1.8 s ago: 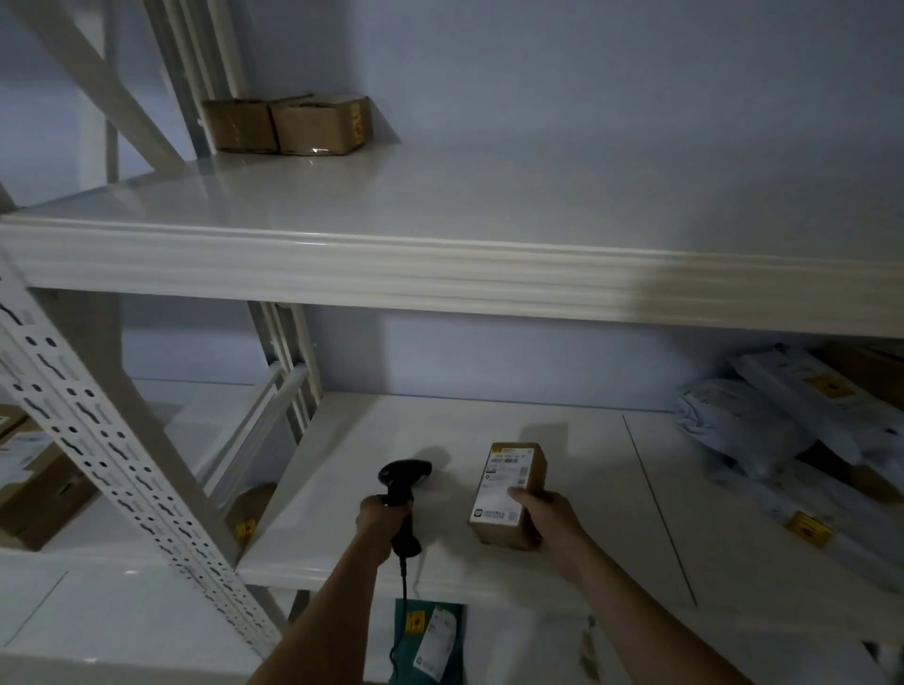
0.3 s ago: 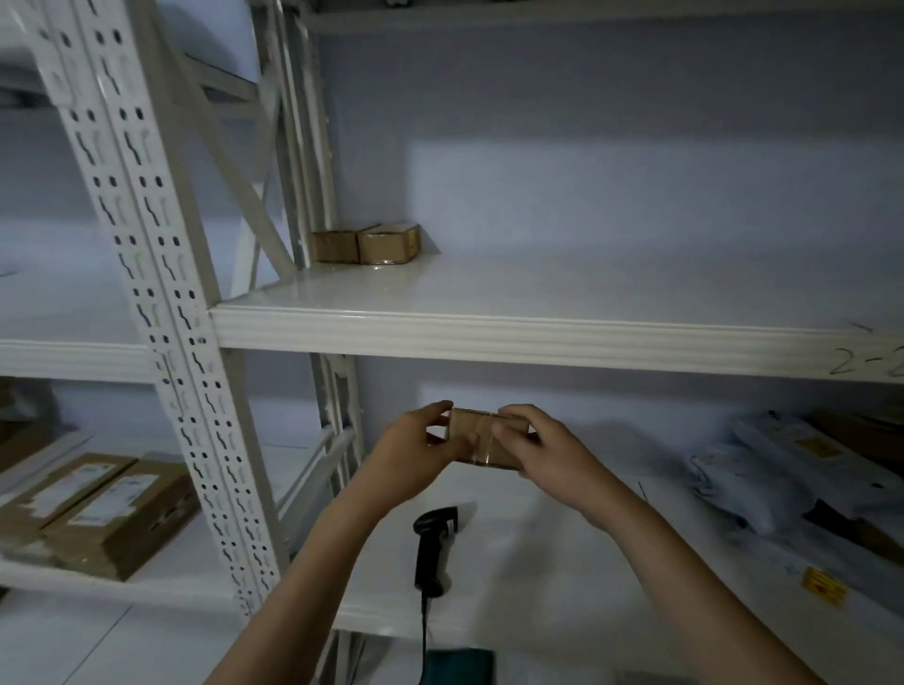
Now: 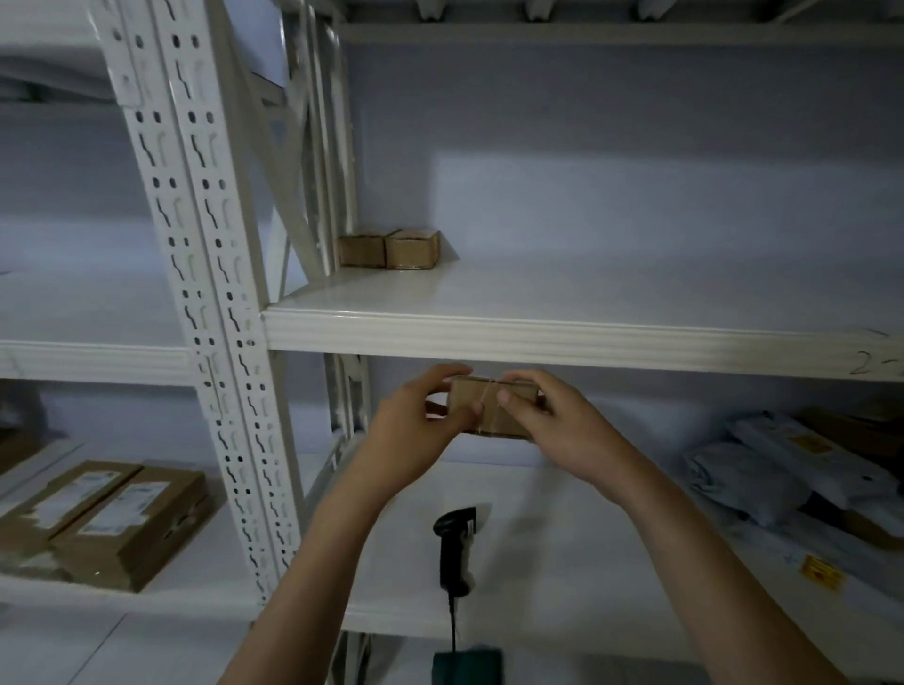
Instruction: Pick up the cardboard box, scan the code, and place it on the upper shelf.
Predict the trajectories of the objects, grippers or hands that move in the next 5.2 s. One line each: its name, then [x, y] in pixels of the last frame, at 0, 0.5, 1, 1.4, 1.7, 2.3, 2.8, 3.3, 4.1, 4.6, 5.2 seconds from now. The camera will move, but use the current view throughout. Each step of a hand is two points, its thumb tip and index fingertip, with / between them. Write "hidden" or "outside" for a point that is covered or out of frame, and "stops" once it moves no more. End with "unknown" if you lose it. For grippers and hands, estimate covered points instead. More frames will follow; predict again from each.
small cardboard box with white label: [493, 407] [484, 301] [486, 282] [480, 269] [476, 263] [460, 252] stops
small cardboard box with yellow sticker: hidden hidden hidden hidden hidden hidden hidden hidden hidden outside [902, 434]
left hand: [478, 401]/[473, 365] [450, 305]/[447, 254] [457, 287]/[462, 258] [449, 281]/[458, 250] [446, 263]/[458, 237] [425, 257]/[432, 254] [429, 261]/[438, 245] [449, 245]/[446, 223] [866, 366]/[874, 334] [875, 489]/[863, 474] [851, 452]/[855, 461]
right hand: [500, 388]/[498, 377] [483, 293]/[495, 263] [499, 280]/[498, 260] [493, 284]/[488, 247] [496, 273]/[494, 240] [479, 261]/[477, 254] [470, 265]/[470, 246] [477, 242]/[484, 219] [870, 368]/[874, 326] outside outside/[902, 456]

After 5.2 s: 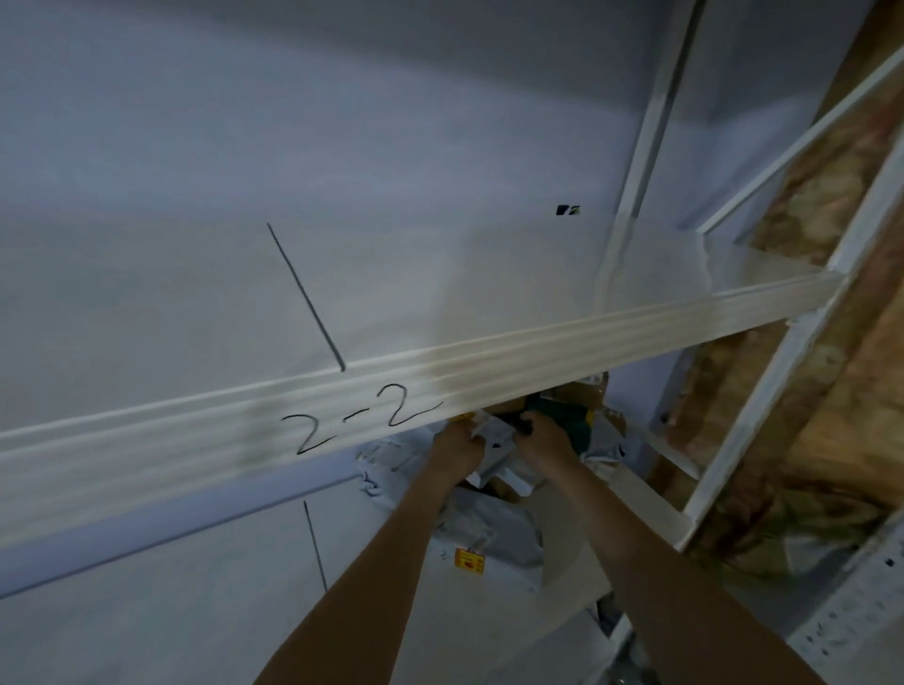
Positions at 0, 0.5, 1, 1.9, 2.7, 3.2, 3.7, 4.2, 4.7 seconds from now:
small cardboard box with yellow sticker: [508, 405] [512, 397] [514, 394] [431, 447] outside [12, 674] [3, 674] outside outside
left hand: [473, 435]/[479, 441] [499, 394]/[504, 395] [503, 376]/[494, 380] [425, 453]/[401, 442] outside outside outside outside outside
right hand: [515, 430]/[517, 421] [530, 381]/[522, 379] [523, 370]/[521, 378] [432, 438]/[419, 444] [89, 680]/[100, 668] outside/[15, 666] outside/[16, 661] outside/[56, 678] outside/[87, 656]

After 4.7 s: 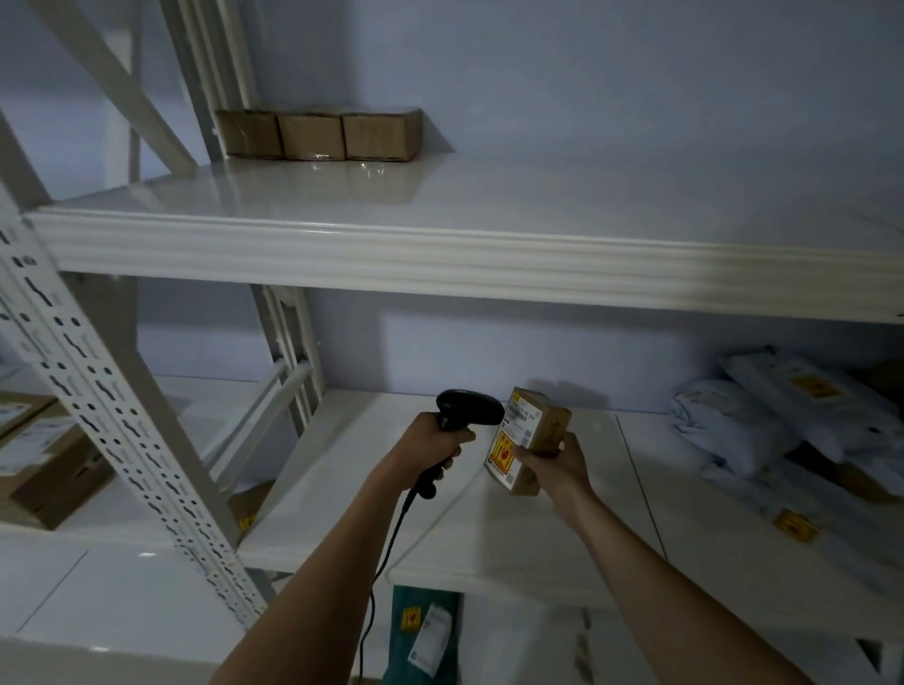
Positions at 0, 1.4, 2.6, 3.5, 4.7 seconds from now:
black handheld barcode scanner: [451, 434] [413, 488] [424, 485] stops
small cardboard box with yellow sticker: [527, 441] [523, 466] [680, 352] [508, 133] [435, 111]
left hand: [470, 437]/[464, 441] [420, 496]/[405, 499] [619, 293]/[600, 290] [426, 170]/[456, 134] [391, 145]/[409, 132]
right hand: [512, 450]/[538, 435] [532, 463]/[525, 461] [622, 299]/[637, 353] [548, 161]/[536, 131] [464, 142]/[467, 129]

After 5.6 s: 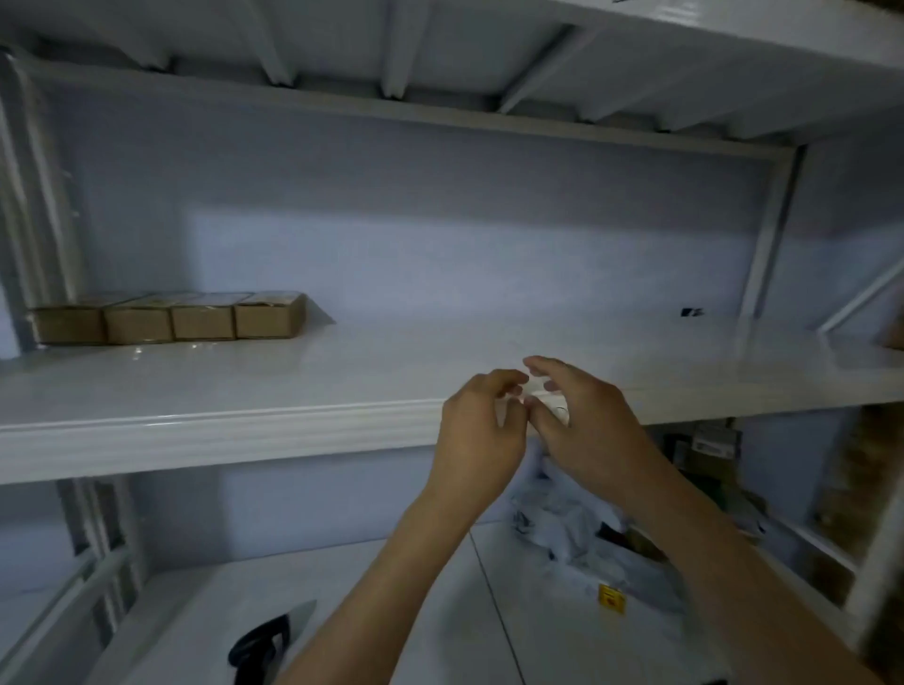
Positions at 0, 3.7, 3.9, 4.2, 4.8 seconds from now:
small cardboard box with yellow sticker: hidden [638, 447] [628, 450] [618, 466] [549, 559]
left hand: [515, 395]/[528, 373] [645, 432]/[638, 432] [614, 456]/[616, 449] [632, 474]/[628, 453] [549, 567]/[528, 543]
right hand: [527, 400]/[523, 357] [637, 421]/[630, 428] [631, 425]/[622, 438] [615, 437]/[602, 452] [545, 549]/[530, 552]

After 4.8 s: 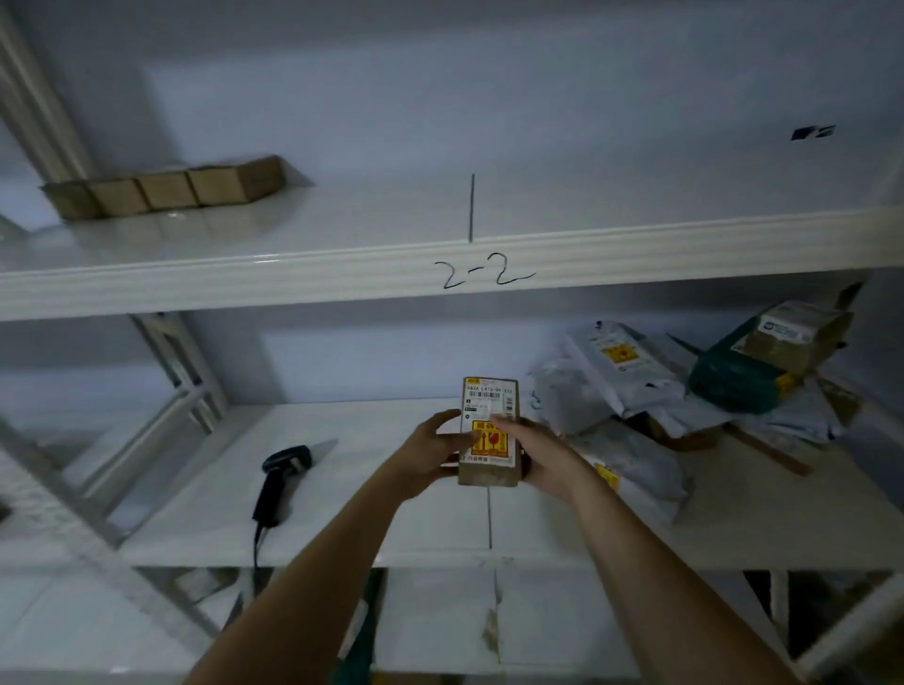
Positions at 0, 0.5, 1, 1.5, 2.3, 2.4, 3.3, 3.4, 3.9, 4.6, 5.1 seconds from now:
black handheld barcode scanner: [278, 480] [278, 480] [278, 480] [277, 486] [232, 445] [223, 446] [195, 455] [197, 465] [240, 480] [134, 514] [134, 514]
small cardboard box with yellow sticker: [490, 431] [326, 457] [321, 439] [331, 432] [300, 440] [289, 445] [296, 447] [302, 448] [315, 451] [267, 432] [106, 398]
left hand: [480, 437]/[472, 414] [286, 468]/[293, 461] [239, 475]/[245, 474] [276, 481]/[264, 489] [247, 443]/[246, 445] [241, 442]/[237, 448] [230, 460]/[229, 453] [228, 475]/[228, 468] [255, 490]/[257, 493] [232, 428]/[241, 420] [149, 395]/[168, 369]
right hand: [486, 421]/[481, 423] [324, 453]/[345, 443] [326, 437]/[333, 433] [333, 431]/[342, 430] [298, 446]/[322, 426] [287, 451]/[314, 427] [296, 447]/[337, 437] [304, 442]/[341, 442] [316, 459]/[334, 454] [294, 417]/[310, 412] [152, 387]/[196, 353]

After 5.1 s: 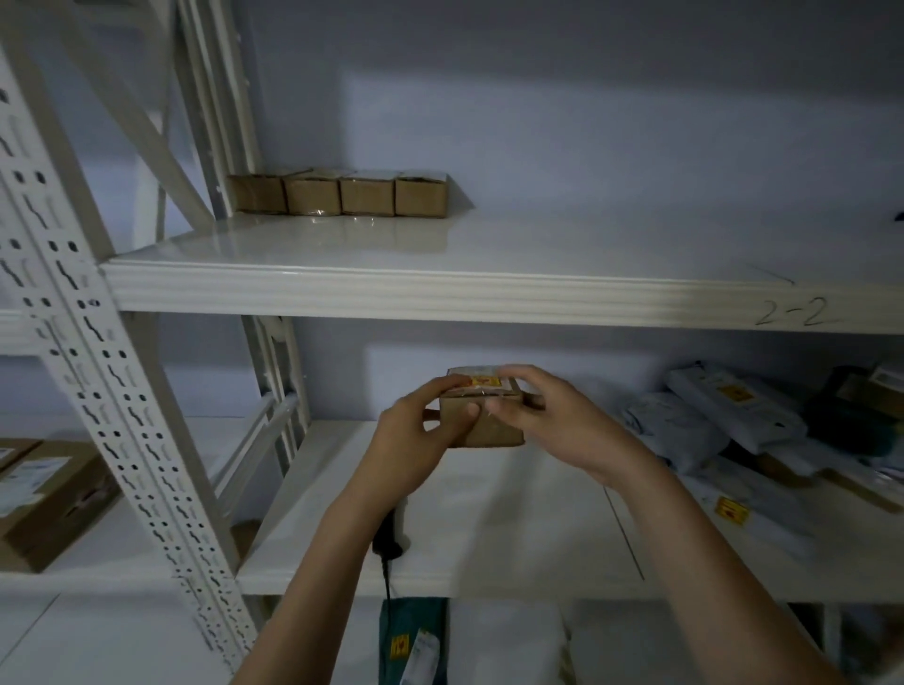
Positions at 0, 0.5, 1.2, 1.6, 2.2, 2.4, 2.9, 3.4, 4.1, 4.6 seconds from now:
small cardboard box with yellow sticker: [482, 407] [655, 255] [523, 208] [489, 190] [476, 186] [476, 187] [473, 184] [496, 182] hidden hidden
left hand: [473, 405]/[475, 380] [582, 240]/[575, 190] [483, 223]/[493, 208] [465, 201]/[471, 193] [461, 200]/[458, 199] [465, 199]/[459, 200] [464, 203]/[462, 184] [646, 222]/[638, 182] outside outside
right hand: [485, 398]/[490, 366] [607, 261]/[585, 203] [537, 226]/[531, 214] [499, 214]/[498, 195] [486, 210]/[486, 206] [488, 207]/[486, 205] [481, 205]/[485, 188] [655, 193]/[673, 162] outside outside

